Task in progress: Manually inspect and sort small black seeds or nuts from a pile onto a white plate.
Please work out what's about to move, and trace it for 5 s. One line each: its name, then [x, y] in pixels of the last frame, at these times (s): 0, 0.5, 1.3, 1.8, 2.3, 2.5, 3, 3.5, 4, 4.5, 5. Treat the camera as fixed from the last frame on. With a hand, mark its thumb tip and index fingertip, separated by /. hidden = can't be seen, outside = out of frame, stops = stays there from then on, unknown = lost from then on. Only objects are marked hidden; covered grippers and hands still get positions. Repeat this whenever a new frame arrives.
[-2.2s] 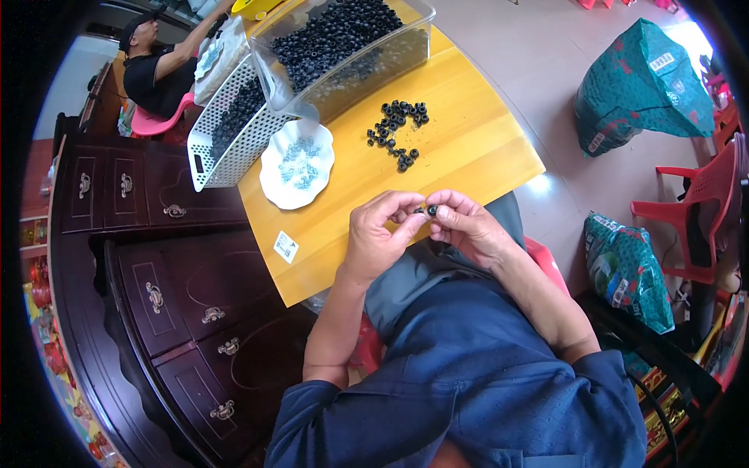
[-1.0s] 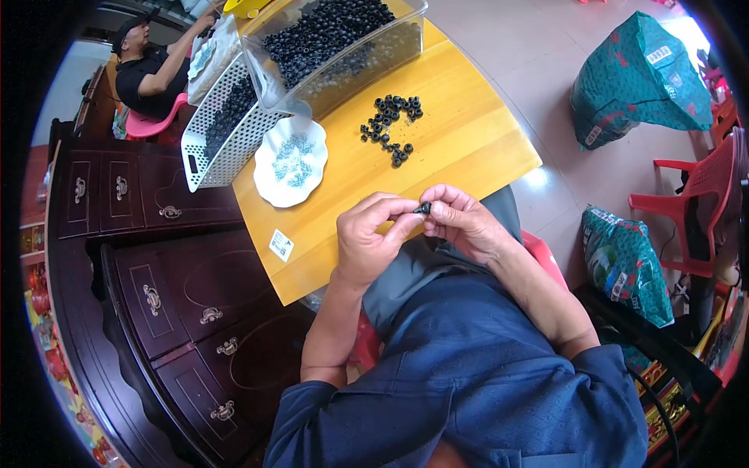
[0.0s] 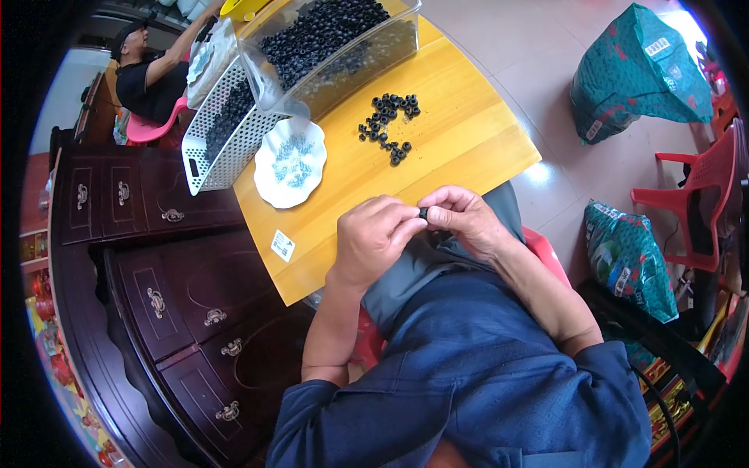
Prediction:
black round plastic cap: [424, 213] [428, 231] [414, 223] hidden hidden hidden hidden hidden hidden hidden hidden
left hand: [420, 223]/[413, 214] [432, 243]/[437, 219] [416, 231]/[416, 215] [227, 137]/[219, 125] [366, 155]/[365, 141] [376, 144]/[375, 131] [373, 167]/[370, 164] [426, 213]/[425, 199] [383, 133]/[376, 134] [381, 133]/[377, 137] [402, 164]/[396, 166]
right hand: [432, 213]/[425, 203] [437, 229]/[430, 203] [426, 221]/[418, 210] [429, 209]/[425, 206] [428, 209]/[423, 208] [433, 206]/[428, 208] [430, 206]/[425, 205] [434, 198]/[424, 202] [452, 186]/[440, 196] [443, 188]/[432, 194] [435, 186]/[425, 194]

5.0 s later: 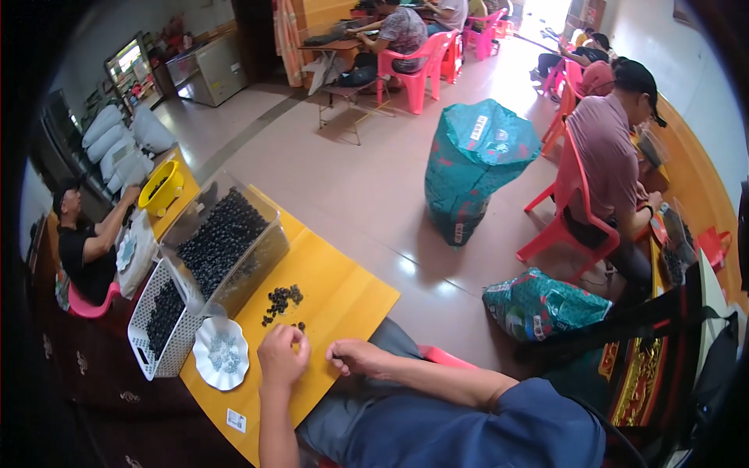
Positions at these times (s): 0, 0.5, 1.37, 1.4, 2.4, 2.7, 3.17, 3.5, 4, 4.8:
black round plastic cap: [335, 356] [333, 356] [331, 356] [331, 356] [335, 371] [335, 365] [335, 362] [332, 361] [330, 365] [335, 386]
small black plastic pin: hidden hidden hidden hidden hidden hidden hidden [306, 361] [323, 368] hidden
left hand: [301, 340]/[298, 343] [321, 368]/[315, 366] [318, 365]/[314, 362] [318, 364]/[314, 361] [296, 358]/[290, 352] [267, 333]/[259, 326] [266, 330]/[262, 328] [303, 366]/[300, 360] [326, 371]/[320, 366] [343, 397]/[338, 377]
right hand: [332, 347]/[327, 356] [322, 357]/[324, 368] [336, 355]/[328, 352] [336, 354]/[328, 352] [339, 366]/[333, 366] [341, 362]/[333, 361] [341, 359]/[333, 358] [337, 359]/[328, 357] [336, 362]/[328, 361] [338, 383]/[327, 368]

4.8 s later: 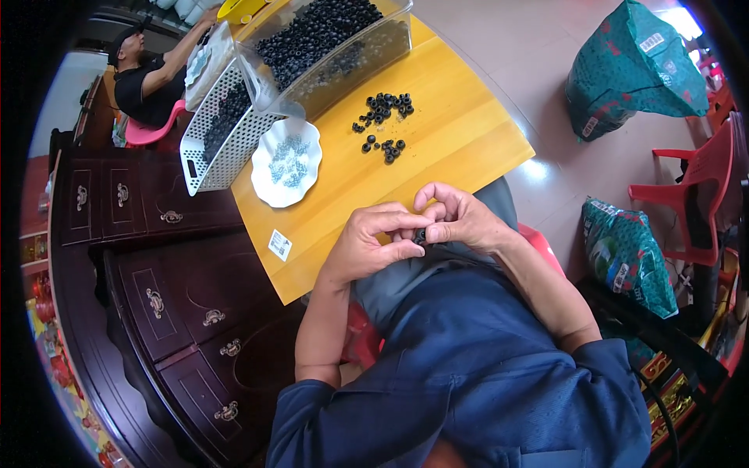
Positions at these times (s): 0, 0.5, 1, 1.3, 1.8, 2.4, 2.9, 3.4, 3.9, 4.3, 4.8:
black round plastic cap: [419, 236] [423, 235] [415, 222] hidden hidden hidden hidden hidden hidden hidden hidden
black round plastic cap: [366, 147] [366, 147] [366, 147] [366, 147] [366, 147] [365, 150] [396, 170] [434, 198] [445, 186] [443, 188] [436, 204]
left hand: [422, 253]/[428, 226] [430, 245]/[425, 230] [417, 233]/[417, 218] [282, 159]/[281, 146] [352, 159]/[352, 146] [372, 152]/[368, 136] [419, 205]/[413, 190] [376, 134]/[375, 130] [379, 131]/[378, 128] [414, 184]/[414, 180] [429, 210]/[427, 205]
right hand: [426, 235]/[417, 208] [430, 234]/[425, 214] [425, 223]/[420, 213] [419, 230]/[418, 229] [421, 215]/[420, 219] [426, 212]/[422, 215] [427, 196]/[416, 203] [442, 188]/[429, 196] [454, 178]/[442, 189] [453, 178]/[439, 189] [441, 198]/[436, 208]

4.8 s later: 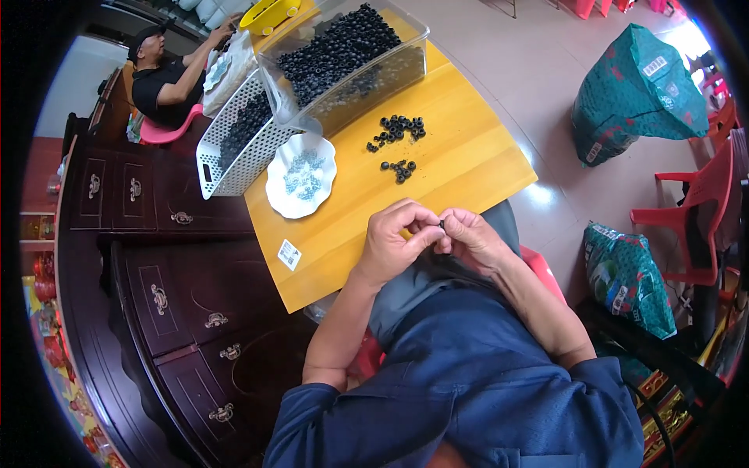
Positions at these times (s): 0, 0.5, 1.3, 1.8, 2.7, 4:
black round plastic cap: [442, 223] [442, 225] [441, 227] [438, 224] [427, 225] [427, 243]
left hand: [435, 229]/[434, 224] [438, 239]/[435, 234] [377, 152]/[375, 145] [358, 177]/[358, 175] [421, 230]/[416, 222] [434, 252]/[426, 239]
right hand: [447, 217]/[442, 228] [442, 233]/[435, 238] [446, 221]/[437, 227] [444, 219]/[434, 225] [437, 220]/[423, 224] [434, 236]/[427, 245]

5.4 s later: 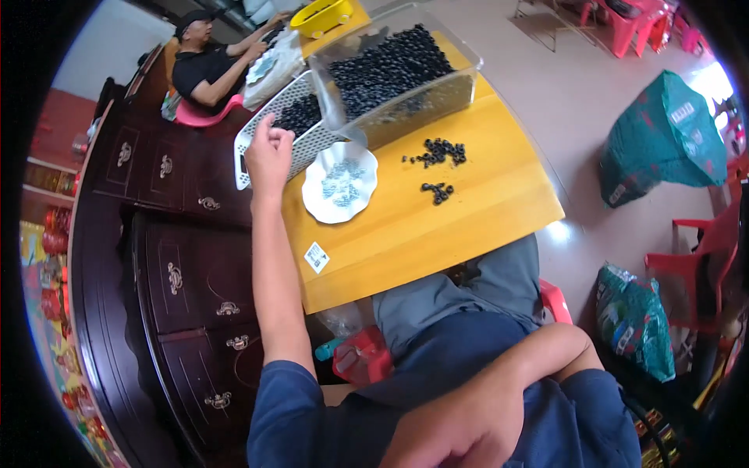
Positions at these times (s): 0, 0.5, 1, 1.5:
left hand: [287, 139]/[274, 122] [415, 167]/[415, 156] [417, 167]/[418, 163] [413, 176]/[417, 168]
right hand: outside [419, 323]/[412, 327] [443, 268]/[439, 272] [453, 244]/[449, 246]

